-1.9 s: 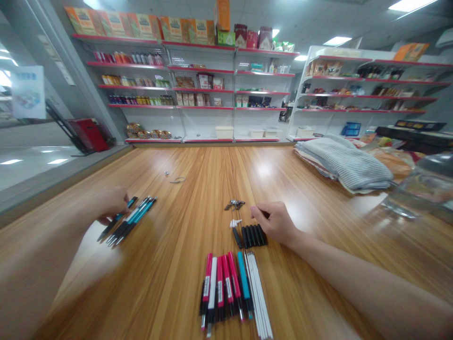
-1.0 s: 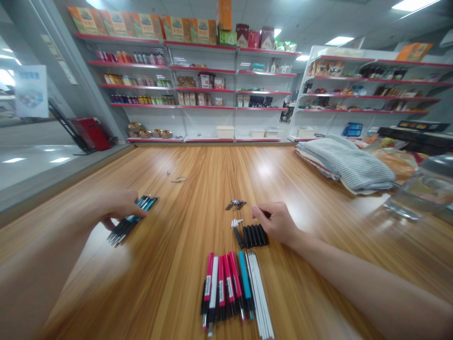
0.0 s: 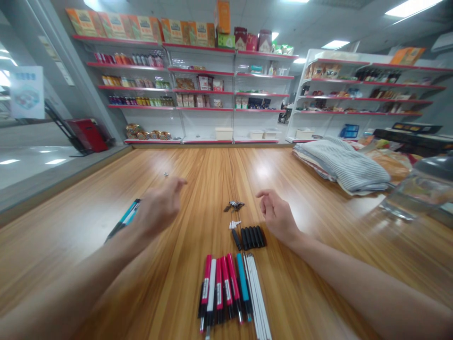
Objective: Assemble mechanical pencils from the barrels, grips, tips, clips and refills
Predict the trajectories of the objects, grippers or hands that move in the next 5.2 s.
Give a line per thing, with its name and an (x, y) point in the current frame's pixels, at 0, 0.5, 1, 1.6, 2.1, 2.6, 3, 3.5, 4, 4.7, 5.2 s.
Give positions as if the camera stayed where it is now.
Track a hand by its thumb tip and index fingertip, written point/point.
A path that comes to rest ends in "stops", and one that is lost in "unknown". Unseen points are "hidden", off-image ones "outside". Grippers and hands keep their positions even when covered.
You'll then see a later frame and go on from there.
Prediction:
pink-red pencil barrel: (205, 287) (205, 287) (204, 287) (201, 221) (204, 215) (210, 218) (218, 223) (218, 223) (213, 218) (215, 222) (210, 208)
white refill tube: (262, 297) (262, 297) (262, 297) (262, 297) (262, 297) (262, 297) (262, 297) (265, 300) (268, 301) (275, 273) (270, 218)
left hand: (177, 188)/(182, 182) (203, 215)/(220, 208) (213, 256)/(187, 272) (200, 224)/(196, 228) (204, 211)/(210, 220) (212, 214)/(215, 227) (219, 224)/(225, 227) (219, 223)/(225, 227) (212, 219)/(219, 221) (217, 225)/(222, 224) (212, 213)/(214, 208)
right hand: (265, 200)/(257, 199) (264, 214)/(251, 212) (250, 224)/(248, 223) (254, 211)/(253, 214) (249, 230)/(242, 230) (251, 230)/(244, 227) (256, 253)/(254, 253) (255, 277)/(269, 261) (256, 280)/(271, 260) (283, 266)/(283, 265) (269, 218)/(270, 218)

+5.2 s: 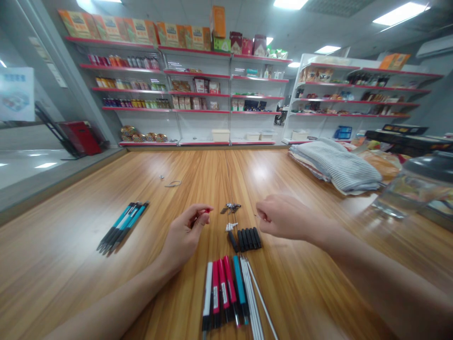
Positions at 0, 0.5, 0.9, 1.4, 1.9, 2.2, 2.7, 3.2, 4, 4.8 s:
pink-red pencil barrel: (206, 211) (169, 198) (179, 211) (195, 213) (210, 235) (209, 236) (201, 230) (209, 229) (212, 230) (213, 235)
white refill tube: (266, 219) (248, 209) (246, 210) (246, 215) (243, 256) (244, 250) (247, 261) stops
small metal pencil tip: hidden (187, 222) hidden hidden hidden hidden (225, 240) (222, 244) (225, 244) hidden
left hand: (208, 216)/(210, 211) (172, 190)/(174, 188) (192, 217)/(181, 220) (209, 223)/(206, 223) (230, 228)/(231, 234) (228, 227)/(230, 235) (203, 209)/(210, 217) (196, 211)/(199, 213) (198, 210)/(202, 216) (202, 217)/(208, 218)
right hand: (265, 219)/(266, 220) (250, 210)/(246, 210) (249, 212)/(247, 214) (244, 218)/(242, 215) (232, 244)/(224, 238) (231, 241)/(226, 229) (232, 246)/(228, 238) (227, 253)/(227, 249) (228, 252)/(232, 250) (229, 253)/(223, 241)

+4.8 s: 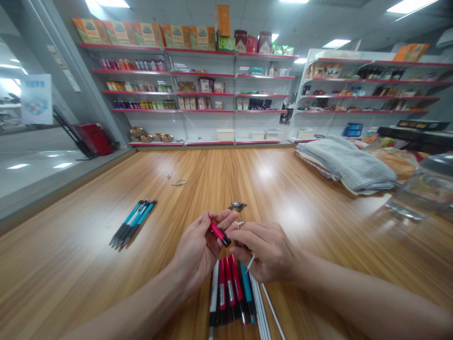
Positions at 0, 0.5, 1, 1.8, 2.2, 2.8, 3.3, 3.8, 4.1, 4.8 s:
pink-red pencil barrel: (219, 233) (220, 222) (209, 210) (195, 206) (195, 207) (198, 204) (208, 220) (212, 223) (210, 215) (216, 218)
white refill tube: (252, 261) (255, 252) (261, 228) (254, 236) (233, 225) (225, 226) (249, 251) (252, 251) (253, 250) (256, 256)
small metal pencil tip: hidden hidden hidden (220, 231) (220, 231) hidden hidden hidden hidden (227, 225)
left hand: (209, 215)/(215, 216) (222, 218)/(222, 209) (211, 207)/(214, 205) (198, 203)/(200, 201) (198, 204)/(199, 204) (205, 206)/(200, 193) (214, 221)/(206, 216) (215, 225)/(211, 218) (215, 219)/(207, 205) (211, 210)/(212, 210)
right hand: (236, 251)/(230, 239) (239, 242)/(234, 235) (249, 223)/(246, 215) (243, 230)/(240, 228) (226, 225)/(230, 225) (225, 228)/(228, 226) (237, 234)/(230, 230) (238, 234)/(229, 221) (237, 233)/(229, 218) (241, 236)/(231, 228)

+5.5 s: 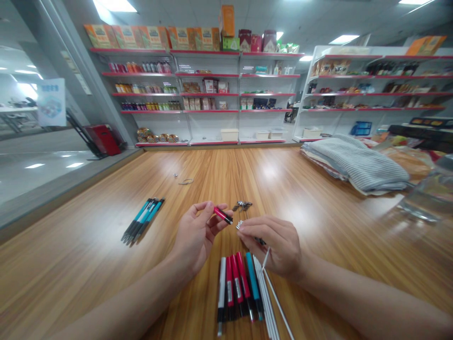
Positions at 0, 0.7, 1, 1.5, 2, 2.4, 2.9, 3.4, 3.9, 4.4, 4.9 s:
pink-red pencil barrel: (222, 214) (221, 214) (221, 213) (219, 212) (224, 210) (229, 205) (232, 207) (233, 209) (232, 210) (237, 222) (233, 214)
white refill tube: (267, 256) (268, 260) (267, 256) (265, 247) (264, 243) (266, 235) (267, 233) (267, 230) (270, 226) (267, 229) (267, 229)
small metal pencil tip: (237, 228) (240, 229) (241, 228) (241, 225) (244, 223) (249, 215) (251, 213) (253, 212) (254, 214) (254, 218) (251, 214)
left hand: (213, 206)/(212, 206) (214, 203)/(207, 201) (214, 203)/(206, 201) (213, 205)/(204, 202) (217, 205)/(210, 200) (215, 200)/(213, 194) (220, 200)/(222, 195) (223, 204)/(223, 196) (226, 208)/(224, 199) (233, 219)/(233, 235) (230, 214)/(234, 217)
right hand: (245, 237)/(242, 234) (248, 238)/(248, 240) (247, 236)/(245, 235) (246, 231)/(246, 229) (248, 227)/(247, 225) (253, 218)/(253, 218) (255, 216)/(255, 218) (256, 214)/(256, 218) (259, 210)/(264, 225) (258, 213)/(264, 228) (254, 218)/(252, 215)

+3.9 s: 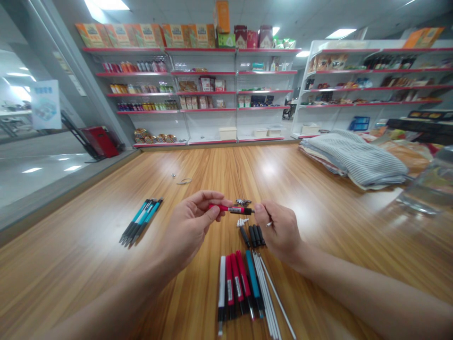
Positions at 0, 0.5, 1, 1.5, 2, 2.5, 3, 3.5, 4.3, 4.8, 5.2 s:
pink-red pencil barrel: (231, 209) (236, 221) (232, 212) (233, 213) (230, 208) (228, 207) (226, 206) (226, 208) (220, 215) (225, 216) (228, 220)
white refill tube: (270, 223) (267, 226) (266, 226) (269, 230) (267, 230) (261, 230) (262, 234) (265, 232) (261, 209) (258, 203) (261, 207)
left hand: (224, 207)/(223, 198) (231, 217)/(232, 233) (229, 212)/(233, 215) (225, 206)/(234, 211) (224, 207)/(225, 204) (220, 206)/(221, 202) (218, 203)/(219, 199) (218, 206)/(218, 201) (222, 215)/(229, 208) (227, 219)/(234, 217) (231, 224)/(238, 223)
right hand: (258, 208)/(263, 222) (257, 210)/(263, 226) (254, 216)/(251, 213) (255, 215)/(261, 227) (253, 217)/(256, 225) (247, 223)/(248, 217) (249, 221)/(247, 217) (250, 219)/(254, 229) (257, 209)/(251, 205) (253, 205)/(249, 203) (251, 211)/(248, 209)

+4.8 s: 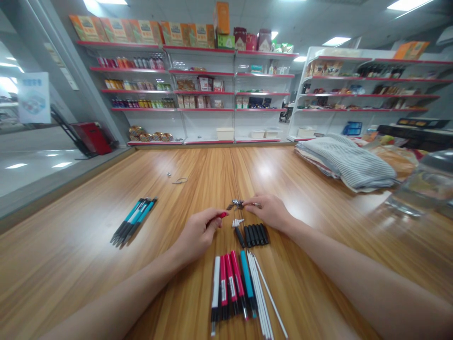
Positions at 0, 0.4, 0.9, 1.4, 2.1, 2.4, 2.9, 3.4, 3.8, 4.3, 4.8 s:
pink-red pencil barrel: (221, 216) (224, 221) (224, 224) (224, 224) (225, 227) (223, 226) (222, 226) (221, 226) (218, 227) (220, 227) (220, 231)
white refill tube: (253, 204) (256, 208) (252, 213) (248, 217) (248, 235) (267, 227) (261, 232) (258, 233) (253, 233) (255, 231) (260, 236)
black rubber grip: (247, 236) (247, 236) (247, 236) (247, 236) (245, 228) (244, 224) hidden hidden hidden hidden hidden
left hand: (223, 220)/(230, 218) (227, 225)/(234, 224) (229, 227)/(235, 228) (230, 229)/(235, 228) (232, 230)/(235, 230) (230, 230)/(231, 230) (229, 229)/(230, 230) (229, 230)/(229, 230) (226, 228)/(227, 226) (226, 229)/(229, 227) (229, 232)/(231, 232)
right hand: (248, 206)/(244, 204) (247, 212)/(244, 210) (242, 218)/(244, 219) (246, 217)/(246, 219) (238, 225)/(239, 225) (254, 214)/(244, 217) (248, 227)/(244, 234) (246, 226)/(244, 235) (251, 226)/(245, 235) (249, 222)/(245, 233) (241, 225)/(240, 239)

